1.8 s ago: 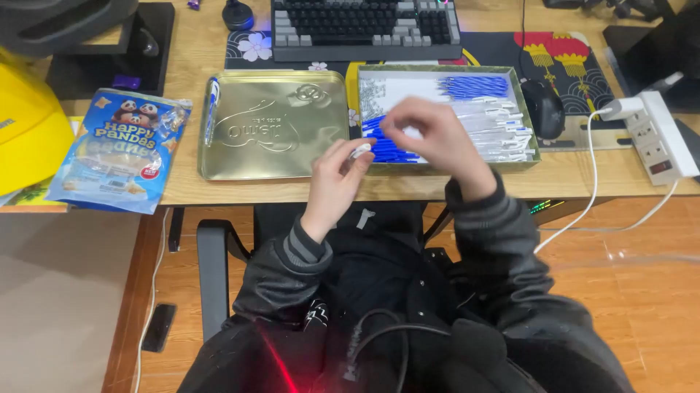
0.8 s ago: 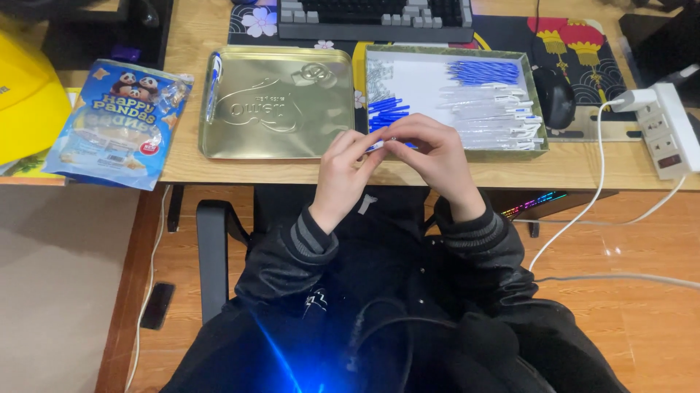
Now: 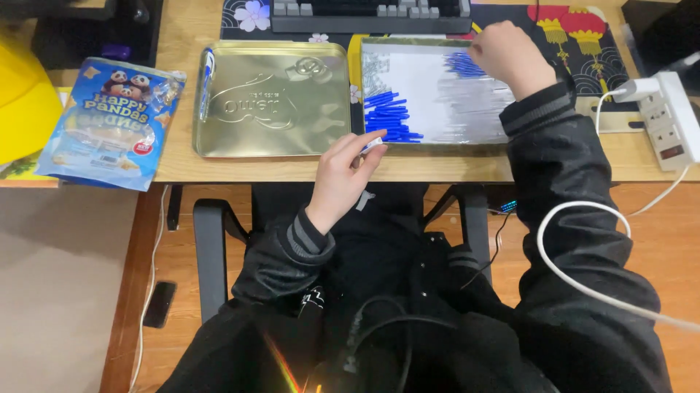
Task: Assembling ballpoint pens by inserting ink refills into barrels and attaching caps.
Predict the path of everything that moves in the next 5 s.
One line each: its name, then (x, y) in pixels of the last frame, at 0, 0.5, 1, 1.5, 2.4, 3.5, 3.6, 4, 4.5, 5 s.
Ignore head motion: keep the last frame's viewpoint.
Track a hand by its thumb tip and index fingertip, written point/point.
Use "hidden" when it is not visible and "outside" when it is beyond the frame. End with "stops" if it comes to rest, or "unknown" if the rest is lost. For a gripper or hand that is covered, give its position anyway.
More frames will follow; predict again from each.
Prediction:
clear pen barrel with white clip: (366, 148) (370, 151) (356, 150) (354, 149) (354, 141) (369, 155) (367, 154) (368, 160) stops
left hand: (382, 150)/(384, 134) (385, 152)/(388, 136) (373, 145)/(380, 132) (380, 144)/(381, 128) (371, 135)/(373, 123) (386, 153)/(390, 137) (384, 152)/(387, 136) (389, 157)/(391, 142) (389, 155)/(390, 139) (388, 156)/(391, 147)
right hand: (473, 46)/(486, 65) (481, 63)/(482, 54) (418, 96)/(414, 86) (404, 103)/(400, 96) (398, 95)/(397, 94) (382, 164)/(372, 151) (389, 148)/(385, 135) (390, 150)/(396, 137) (388, 148)/(393, 141) (397, 147)/(398, 141)

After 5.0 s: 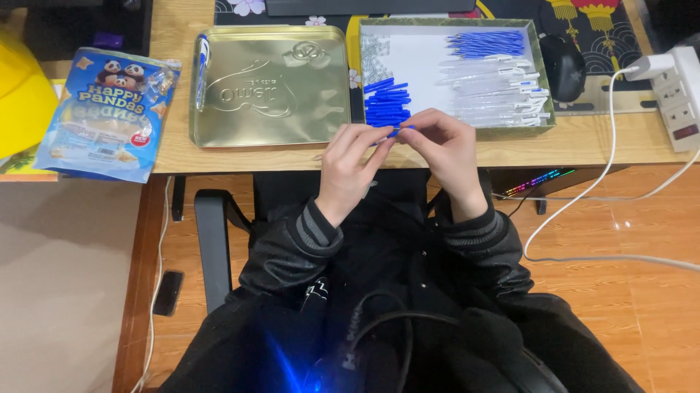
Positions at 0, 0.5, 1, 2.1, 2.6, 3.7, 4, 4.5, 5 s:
clear pen barrel with white clip: (365, 145) (363, 146) (361, 145) (382, 149) (252, 44) (204, 71) stops
blue pen cap: (400, 131) (391, 134) hidden hidden (267, 14) hidden hidden hidden hidden
clear pen barrel with white clip: hidden hidden hidden hidden hidden (477, 41) (389, 63) (344, 93) (348, 100)
left hand: (390, 139)/(393, 130) (389, 140)/(391, 126) (385, 139)/(385, 123) (407, 153)/(409, 133) (260, 36)/(264, 37) (302, 38)/(297, 19) (377, 87)/(392, 40) (337, 106)/(342, 89) (348, 108)/(348, 96)
right hand: (400, 130)/(401, 124) (395, 130)/(396, 129) (393, 135)/(385, 134) (419, 164)/(441, 79) (450, 122)/(477, 64) (486, 46)/(483, 44) (393, 68)/(387, 64) (395, 50)/(390, 43) (405, 49)/(403, 50)

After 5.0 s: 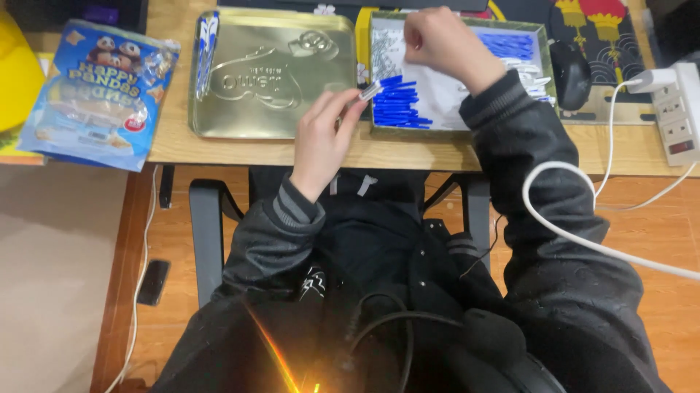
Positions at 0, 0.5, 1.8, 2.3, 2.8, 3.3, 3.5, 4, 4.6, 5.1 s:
clear pen barrel with white clip: (361, 98) (376, 126) (368, 135) (367, 136) (371, 135) (375, 134) (375, 134) (371, 138) (369, 135) (356, 134)
blue ink refill: hidden hidden hidden hidden hidden hidden hidden (446, 76) (424, 89) hidden
left hand: (361, 107)/(361, 94) (385, 133)/(385, 121) (383, 138)/(380, 127) (384, 138)/(379, 126) (386, 139)/(381, 128) (389, 139)/(386, 127) (389, 140)/(386, 127) (383, 138)/(390, 119) (391, 130)/(394, 116) (374, 126)/(378, 113)
right hand: (417, 48)/(415, 48) (398, 132)/(399, 122) (390, 132)/(387, 127) (388, 131)/(380, 117) (490, 39)/(493, 51) (479, 47)/(488, 40) (489, 37)/(496, 35) (444, 54)/(440, 51) (432, 70)/(453, 55) (381, 80)/(386, 84)

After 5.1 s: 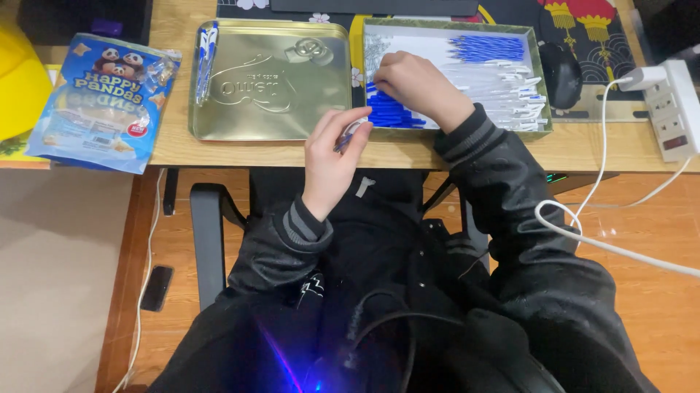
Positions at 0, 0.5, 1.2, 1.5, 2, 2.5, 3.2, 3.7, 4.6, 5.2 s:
clear pen barrel with white clip: (349, 133) (345, 133) (350, 134) (351, 127) (360, 119) (352, 140) (373, 151) (387, 168) (236, 21) (214, 48)
blue pen cap: hidden (377, 78) (395, 105) (397, 107) (397, 101) (386, 128) (409, 144) (352, 93) (258, 9) hidden
left hand: (366, 125)/(370, 112) (366, 124)/(369, 113) (369, 127)/(368, 117) (375, 120)/(373, 106) (377, 116)/(374, 107) (379, 136)/(379, 125) (400, 150)/(402, 140) (428, 169)/(426, 158) (253, 18)/(251, 27) (222, 54)/(206, 35)
right hand: (375, 82)/(381, 86) (387, 76)/(383, 75) (391, 109)/(393, 92) (389, 107)/(394, 95) (394, 102)/(394, 93) (432, 122)/(423, 111) (477, 143)/(474, 91) (434, 187)/(442, 98) (484, 120)/(500, 62) (579, 260)/(496, 266)

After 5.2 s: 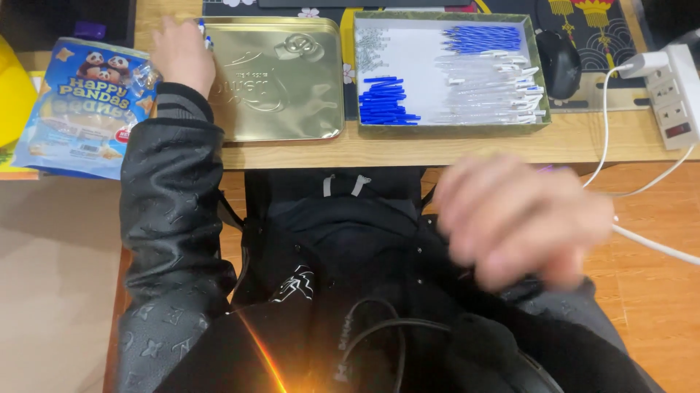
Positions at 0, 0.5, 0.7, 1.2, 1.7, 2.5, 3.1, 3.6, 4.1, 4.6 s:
clear pen barrel with white clip: (200, 46) (203, 42) (208, 46) (198, 73) stops
clear pen barrel with white clip: hidden hidden hidden hidden hidden hidden hidden (422, 112) (419, 113) (344, 99)
left hand: (209, 52)/(192, 33) (211, 47)/(194, 33) (216, 39)/(200, 27) (272, 77)/(277, 77) (280, 87)/(284, 85) (288, 97)/(288, 98) (290, 105)/(292, 106) (405, 144)/(410, 102) (389, 137)/(394, 122) (335, 97)/(335, 74)
right hand: (571, 268)/(485, 271) (539, 327)/(498, 341) (513, 303)/(498, 299) (408, 101)/(410, 97) (402, 98)/(405, 96) (415, 93)/(416, 87) (447, 90)/(448, 88) (426, 114)/(430, 108) (455, 101)/(461, 89) (399, 118)/(393, 113)

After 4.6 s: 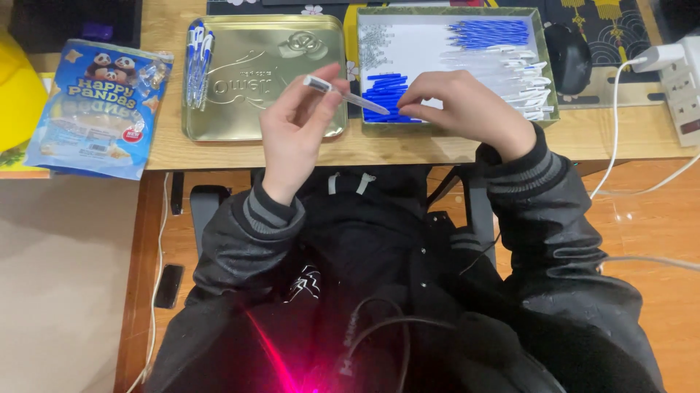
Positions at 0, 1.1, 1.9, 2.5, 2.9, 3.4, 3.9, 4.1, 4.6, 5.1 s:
clear pen barrel with white clip: (347, 95) (329, 94) (339, 103) (324, 103) (331, 111) (327, 110) (325, 110) (330, 112) (336, 118) (337, 116)
blue pen cap: hidden hidden hidden hidden hidden hidden (385, 73) (381, 97) (374, 97) (368, 100)
left hand: (337, 93)/(337, 70) (336, 101)/(342, 77) (352, 106)/(353, 93) (339, 100)/(340, 93) (348, 110)/(348, 99) (342, 110)/(345, 99) (340, 111)/(343, 99) (344, 110)/(349, 103) (354, 116)/(352, 112) (353, 115)/(349, 108)
right hand: (403, 114)/(397, 109) (385, 39)/(387, 47) (360, 82)/(349, 81) (362, 83)/(349, 84) (355, 104)/(343, 96) (386, 93)/(384, 91) (385, 76)/(383, 73) (365, 102)/(361, 101) (361, 105)/(357, 100) (361, 102)/(355, 100)

